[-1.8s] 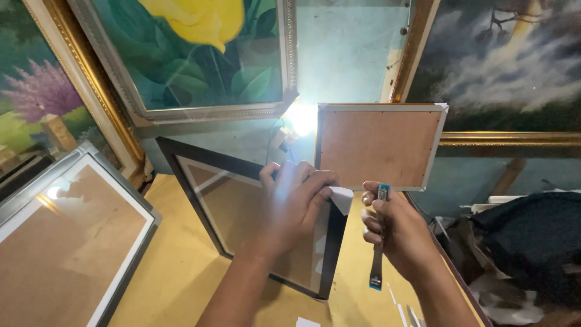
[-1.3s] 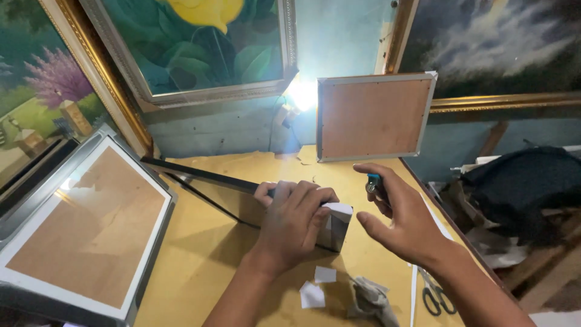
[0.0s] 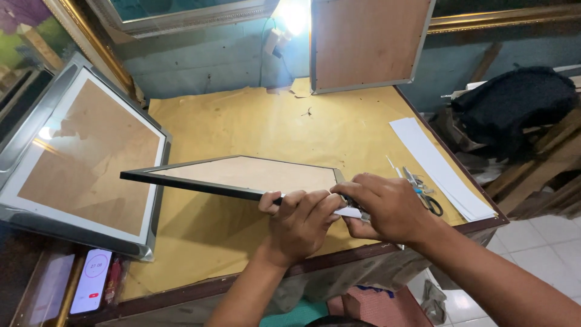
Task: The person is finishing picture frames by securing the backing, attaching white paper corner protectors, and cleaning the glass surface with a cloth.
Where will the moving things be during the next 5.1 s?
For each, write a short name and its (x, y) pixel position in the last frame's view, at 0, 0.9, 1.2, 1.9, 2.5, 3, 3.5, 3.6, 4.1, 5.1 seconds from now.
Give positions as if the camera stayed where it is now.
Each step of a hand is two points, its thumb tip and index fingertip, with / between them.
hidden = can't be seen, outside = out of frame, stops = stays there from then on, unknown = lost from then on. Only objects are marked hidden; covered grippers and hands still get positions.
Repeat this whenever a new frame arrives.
black picture frame: (241, 179) (243, 177) (245, 150) (299, 84) (294, 78) (289, 84) (264, 95) (262, 112) (253, 132) (254, 122)
blue and metal stapler: (356, 205) (365, 193) (372, 170) (380, 38) (377, 29) (394, 32) (371, 105) (357, 120) (346, 139) (335, 187)
white paper corner piece: (348, 213) (344, 206) (349, 164) (362, 26) (361, 19) (380, 20) (343, 132) (339, 148) (331, 160) (330, 153)
left hand: (338, 218)/(339, 199) (335, 210)/(324, 208) (340, 168)/(334, 160) (277, 29)/(270, 14) (220, 17)/outside (226, 51)/(228, 64) (316, 58)/(289, 55) (311, 74)/(287, 67) (299, 99)/(278, 81) (300, 76)/(281, 81)
right hand: (346, 212)/(335, 186) (339, 209)/(346, 166) (347, 167)/(345, 149) (360, 31)/(361, 23) (361, 21)/(362, 13) (378, 23)/(375, 22) (373, 61)/(369, 62) (361, 76)/(351, 87) (346, 104)/(339, 109) (334, 200)/(331, 187)

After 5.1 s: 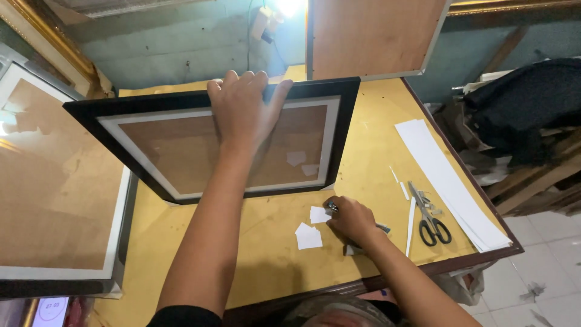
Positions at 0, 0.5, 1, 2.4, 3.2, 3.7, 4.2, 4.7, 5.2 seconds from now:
black picture frame: (231, 145) (235, 144) (236, 148) (244, 155) (239, 155) (235, 152) (235, 160) (224, 198) (247, 250)
blue and metal stapler: (333, 208) (342, 204) (385, 170) (397, 120) (367, 132) (372, 134) (390, 150) (389, 165) (432, 228)
white paper corner piece: (329, 187) (334, 186) (341, 187) (351, 185) (346, 186) (347, 186) (349, 188) hidden hidden
white paper corner piece: (320, 214) (326, 207) (362, 167) (361, 100) (358, 97) (357, 102) (370, 118) (384, 176) (403, 264)
left hand: (291, 85)/(266, 90) (291, 87)/(267, 94) (297, 87)/(272, 94) (357, 106)/(344, 103) (357, 101)/(337, 106) (357, 107)/(362, 97) (362, 122)/(359, 115) (367, 185)/(365, 172) (374, 241)/(384, 236)
right hand: (331, 224)/(329, 206) (332, 217)/(339, 211) (369, 175)/(369, 168) (369, 112)/(379, 99) (358, 126)/(365, 103) (356, 116)/(356, 109) (377, 126)/(370, 123) (377, 188)/(376, 151) (396, 249)/(382, 214)

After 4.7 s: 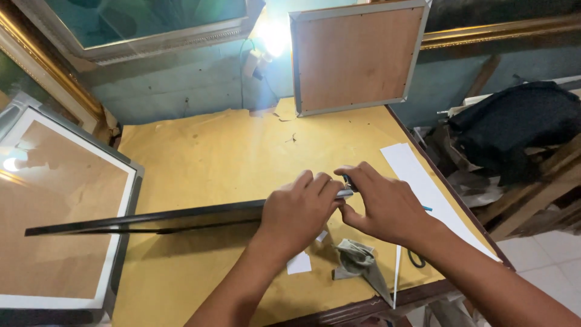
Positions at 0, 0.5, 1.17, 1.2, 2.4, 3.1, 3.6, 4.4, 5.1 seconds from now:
black picture frame: (200, 218) (217, 265) (217, 271) (217, 271) (230, 198) (259, 156) (257, 148) stops
blue and metal stapler: (352, 183) (394, 242) (398, 244) (397, 243) (357, 187) (366, 165) (387, 151) (389, 137) (369, 144)
white paper corner piece: (343, 193) (355, 269) (355, 281) (355, 280) (346, 178) (356, 141) (354, 133) stops
left hand: (333, 203)/(330, 191) (335, 254)/(345, 249) (337, 263)/(345, 259) (338, 262)/(344, 260) (344, 183)/(344, 172) (350, 140)/(351, 133) (351, 130)/(349, 126) stops
right hand: (342, 205)/(340, 171) (364, 263)/(349, 230) (360, 267)/(349, 243) (359, 267)/(350, 243) (334, 195)/(343, 193) (345, 168)/(350, 158) (366, 140)/(380, 124) (363, 132)/(365, 131) (352, 136)/(354, 119)

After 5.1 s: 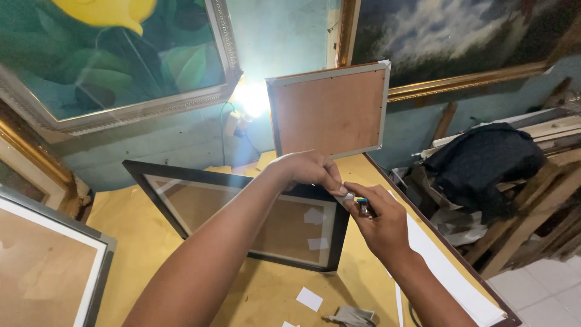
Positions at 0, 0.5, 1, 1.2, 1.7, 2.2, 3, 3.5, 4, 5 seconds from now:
black picture frame: (247, 218) (250, 220) (245, 226) (237, 236) (209, 283) (211, 310) (216, 314) (207, 299) (238, 254) (255, 236)
blue and metal stapler: (364, 207) (364, 195) (376, 209) (375, 212) (372, 289) (372, 324) (381, 325) (366, 310) (368, 255) (375, 221)
white paper corner piece: (346, 196) (350, 196) (350, 214) (348, 232) (342, 311) outside outside (336, 325) (344, 246) (355, 211)
left hand: (343, 196)/(339, 186) (347, 196)/(346, 187) (343, 216)/(342, 207) (342, 234)/(342, 221) (335, 318)/(336, 295) outside outside outside/(322, 312) (261, 253)/(263, 224) (127, 233)/(151, 220)
right hand: (346, 199)/(346, 184) (350, 201)/(351, 190) (350, 228)/(359, 191) (350, 242)/(362, 190) (343, 314)/(326, 275) outside/(319, 313) outside/(324, 322) outside/(337, 286) (350, 251)/(346, 240) (355, 210)/(359, 207)

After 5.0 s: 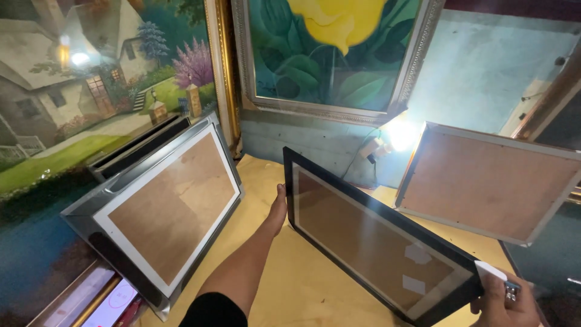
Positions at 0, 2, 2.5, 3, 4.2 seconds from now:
black picture frame: (370, 238) (360, 184) (369, 190) (379, 198) (361, 243)
blue and metal stapler: (512, 292) outside outside outside (515, 284)
white paper corner piece: (490, 271) (396, 268) (410, 274) (425, 281) hidden
white paper corner piece: hidden (386, 325) outside outside (497, 253)
left hand: (279, 183)/(289, 184) (408, 139)/(395, 137) unknown
right hand: (492, 268)/(496, 270) outside outside outside (485, 257)/(492, 255)

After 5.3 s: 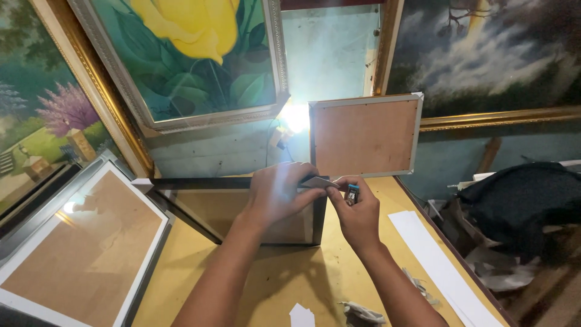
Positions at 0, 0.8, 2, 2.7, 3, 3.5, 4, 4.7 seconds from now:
black picture frame: (250, 212) (248, 212) (237, 218) (238, 256) (239, 264) (237, 268) (236, 264) (236, 260)
blue and metal stapler: (351, 194) (334, 229) (353, 218) (359, 236) (369, 281) (370, 286) (372, 280) (365, 279)
white paper corner piece: (319, 183) (323, 184) (316, 209) (326, 281) (324, 299) (322, 305) (320, 302) (321, 299)
left hand: (321, 192)/(316, 174) (323, 185)/(311, 183) (311, 215)/(321, 205) (310, 265)/(321, 266) (312, 284)/(320, 280) (305, 290)/(316, 285) (306, 290)/(315, 282) (308, 282)/(316, 279)
right hand: (329, 189)/(337, 186) (326, 217)/(329, 196) (326, 216)/(330, 187) (354, 240)/(361, 249) (341, 300)/(329, 262) (339, 300)/(327, 274) (336, 296)/(328, 275) (342, 300)/(323, 267)

